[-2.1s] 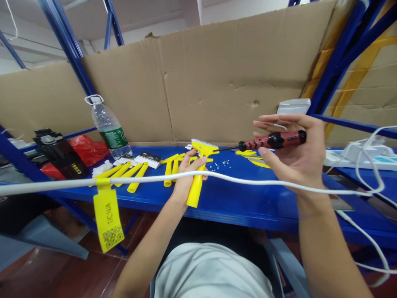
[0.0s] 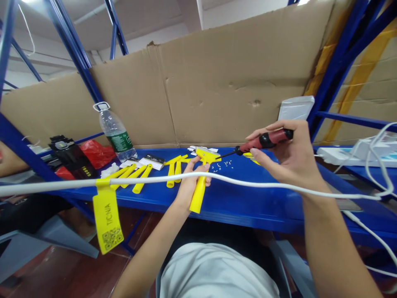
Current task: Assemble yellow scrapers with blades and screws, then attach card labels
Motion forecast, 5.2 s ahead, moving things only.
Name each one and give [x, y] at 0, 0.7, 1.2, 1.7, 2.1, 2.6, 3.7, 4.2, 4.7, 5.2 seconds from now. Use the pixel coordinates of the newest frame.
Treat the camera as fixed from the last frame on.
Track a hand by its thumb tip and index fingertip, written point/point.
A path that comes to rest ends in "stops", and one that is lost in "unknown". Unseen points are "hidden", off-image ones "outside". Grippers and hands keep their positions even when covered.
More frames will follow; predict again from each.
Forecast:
right hand: [246, 156]/[265, 132] [248, 151]/[270, 129] [247, 152]/[269, 129] [250, 151]/[272, 126] [245, 151]/[270, 125] [246, 153]/[270, 130] [248, 150]/[268, 129] [246, 151]/[268, 129] [248, 148]/[269, 128] [245, 152]/[268, 124]

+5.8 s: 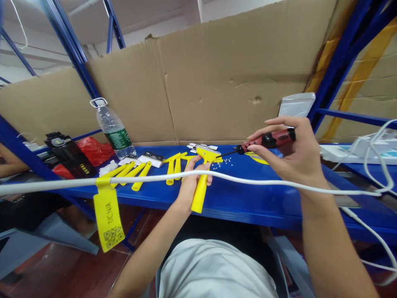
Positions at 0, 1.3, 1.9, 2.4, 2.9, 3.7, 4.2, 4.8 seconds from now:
yellow scraper with blade: [203, 177] [204, 177] [203, 177] [205, 178] [206, 178] [209, 180] [209, 180] [212, 182]
red and black screwdriver: [262, 142] [263, 143] [261, 143] [319, 120] [331, 121] [275, 139] stops
left hand: [212, 162]/[205, 156] [214, 163]/[204, 155] [212, 162]/[204, 156] [215, 164]/[208, 155] [216, 164]/[209, 156] [218, 166]/[211, 159] [222, 168]/[212, 161] [223, 171]/[215, 164]
right hand: [245, 149]/[266, 124] [246, 150]/[265, 128] [246, 156]/[264, 126] [268, 129]/[316, 94] [269, 122]/[317, 88] [251, 149]/[287, 130] [243, 158]/[283, 124] [253, 150]/[286, 117]

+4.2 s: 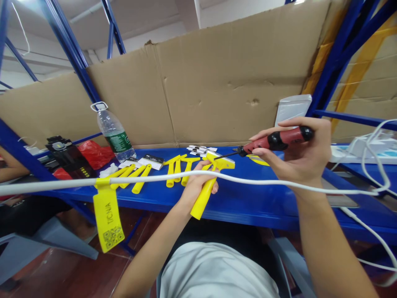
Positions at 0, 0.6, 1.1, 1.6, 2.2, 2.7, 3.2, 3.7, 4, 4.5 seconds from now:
red and black screwdriver: [270, 142] [268, 142] [268, 141] [267, 142] [266, 142] [267, 142] [264, 142] [260, 143] stops
right hand: [242, 160]/[279, 127] [251, 152]/[282, 120] [245, 157]/[280, 114] [241, 159]/[278, 118] [242, 157]/[274, 123] [242, 157]/[276, 123] [241, 158]/[271, 126] [242, 156]/[265, 129] [246, 159]/[266, 129] [244, 159]/[266, 130]

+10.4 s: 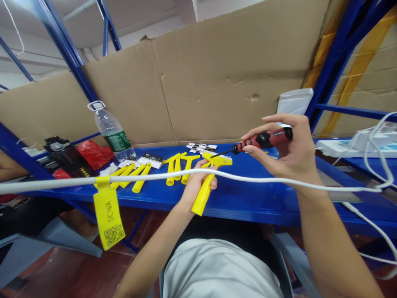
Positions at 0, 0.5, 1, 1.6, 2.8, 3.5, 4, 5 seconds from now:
red and black screwdriver: [257, 142] [261, 140] [260, 139] [260, 139] [259, 139] [260, 138] [264, 136] [263, 134]
right hand: [241, 152]/[262, 122] [241, 153]/[267, 122] [243, 154]/[265, 123] [243, 154]/[267, 123] [244, 153]/[264, 122] [243, 155]/[267, 121] [241, 155]/[269, 121] [247, 142]/[271, 119]

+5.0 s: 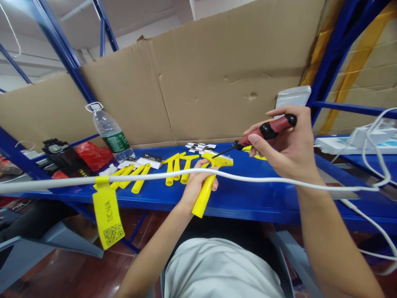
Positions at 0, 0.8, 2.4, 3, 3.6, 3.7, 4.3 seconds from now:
yellow scraper with blade: [210, 180] [210, 184] [212, 186] [218, 181] [219, 171] [221, 171] [254, 127]
red and black screwdriver: [261, 133] [253, 144] [247, 164] [249, 167] stops
left hand: [219, 167]/[209, 161] [216, 174]/[209, 162] [218, 168]/[218, 174] [222, 168]/[227, 180] [222, 165]/[234, 174] [223, 164]/[234, 179] [205, 143]/[200, 140]
right hand: [245, 141]/[268, 118] [246, 147]/[239, 147] [234, 168]/[231, 161] [229, 160]/[223, 150] [231, 149]/[234, 135] [232, 151]/[233, 141] [274, 114]/[282, 126]

